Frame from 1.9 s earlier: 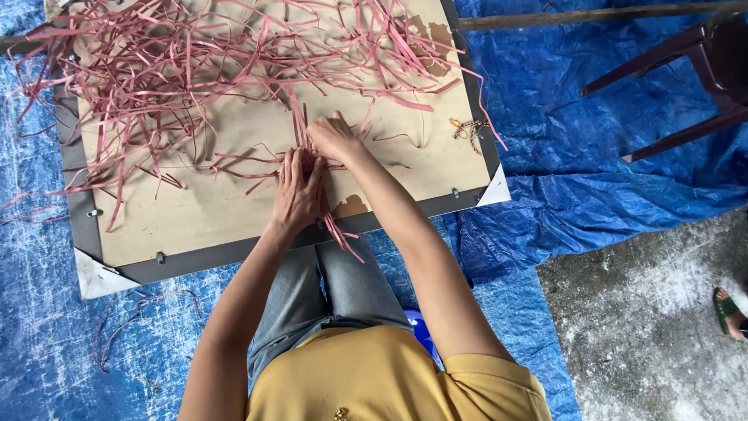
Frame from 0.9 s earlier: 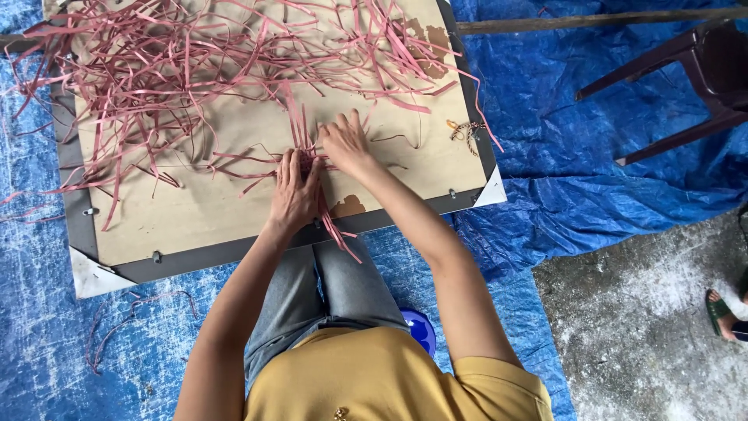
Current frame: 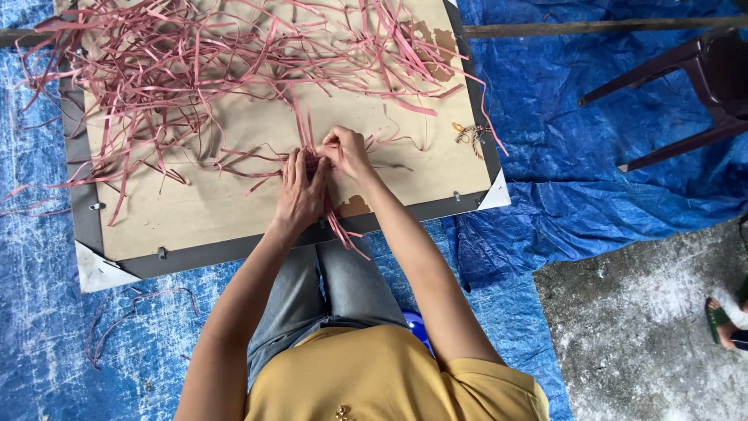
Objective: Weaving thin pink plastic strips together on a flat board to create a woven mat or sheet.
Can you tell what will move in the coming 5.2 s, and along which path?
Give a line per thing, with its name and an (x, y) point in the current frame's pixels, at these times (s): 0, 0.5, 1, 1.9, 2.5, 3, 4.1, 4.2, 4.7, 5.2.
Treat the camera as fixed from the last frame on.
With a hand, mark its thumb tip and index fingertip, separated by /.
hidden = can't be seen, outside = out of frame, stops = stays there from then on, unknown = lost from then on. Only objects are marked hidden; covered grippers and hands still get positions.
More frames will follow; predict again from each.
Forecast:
right hand: (317, 150)/(322, 142) (317, 142)/(328, 141) (319, 145)/(314, 143) (341, 135)/(342, 138) (320, 148)/(321, 148) (324, 145)/(320, 145) (327, 170)/(321, 154) (326, 170)/(321, 154) stops

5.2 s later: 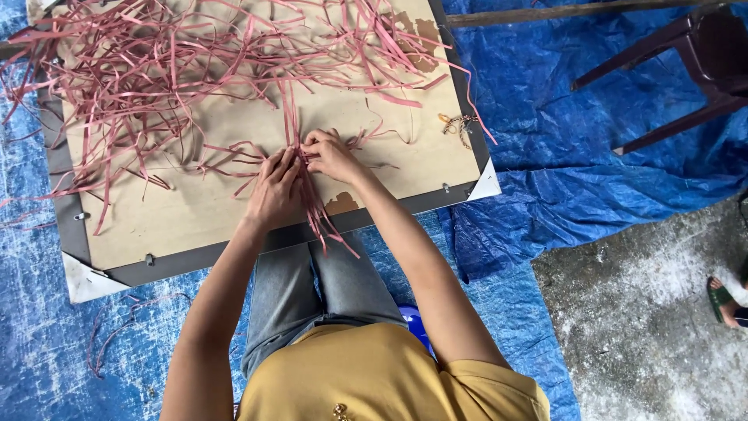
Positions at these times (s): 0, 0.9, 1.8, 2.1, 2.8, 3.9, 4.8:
left hand: (301, 180)/(299, 158) (289, 173)/(285, 172) (289, 172)/(285, 161) (289, 169)/(287, 164) (290, 175)/(289, 170) stops
right hand: (309, 171)/(301, 152) (301, 165)/(301, 156) (302, 166)/(302, 161) (303, 164)/(305, 163) (305, 166)/(309, 171) (305, 179)/(302, 165) (304, 176)/(302, 165)

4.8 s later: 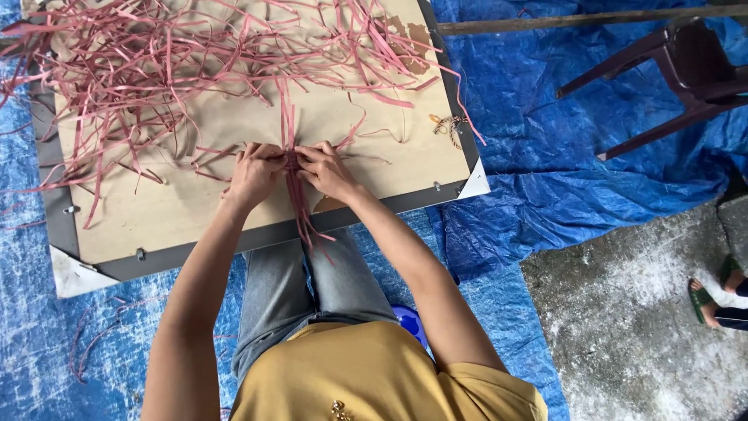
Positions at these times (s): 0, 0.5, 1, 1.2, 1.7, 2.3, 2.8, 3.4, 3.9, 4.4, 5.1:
right hand: (298, 172)/(296, 161) (294, 167)/(294, 160) (293, 166)/(293, 158) (295, 168)/(292, 158) (298, 170)/(292, 158) (297, 170)/(291, 157) (296, 172)/(292, 158) (297, 175)/(292, 160) (298, 175)/(293, 163) (298, 170)/(293, 164) (296, 170)/(282, 150)

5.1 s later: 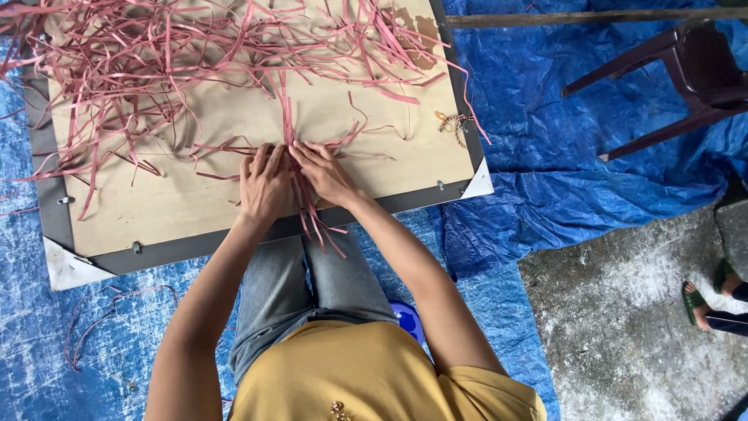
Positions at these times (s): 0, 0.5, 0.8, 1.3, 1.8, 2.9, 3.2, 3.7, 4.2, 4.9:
pile of loose pink strips: (130, 63) (130, 63) (130, 55) (130, 45) stops
left hand: (293, 173)/(286, 155) (219, 141)/(228, 127) (205, 161)/(191, 146) (159, 120)/(150, 107) (226, 132)/(229, 123) (227, 147)/(224, 144) (221, 152)/(219, 146) (262, 136)/(258, 138) (272, 148)/(267, 144) (278, 166)/(277, 148)

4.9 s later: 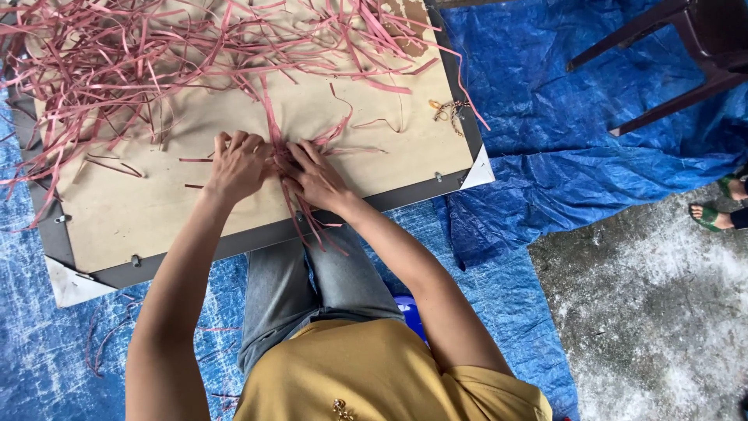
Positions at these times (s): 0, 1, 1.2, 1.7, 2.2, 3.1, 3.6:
left hand: (270, 170)/(267, 151) (276, 168)/(277, 160) (278, 171)/(276, 157) (275, 168)/(272, 169) (276, 167)/(274, 162) stops
right hand: (282, 179)/(279, 160) (296, 162)/(298, 165) (295, 160)/(296, 165) (293, 162)/(295, 162) (294, 161)/(292, 157) (290, 162)/(289, 159) (291, 159)/(287, 148)

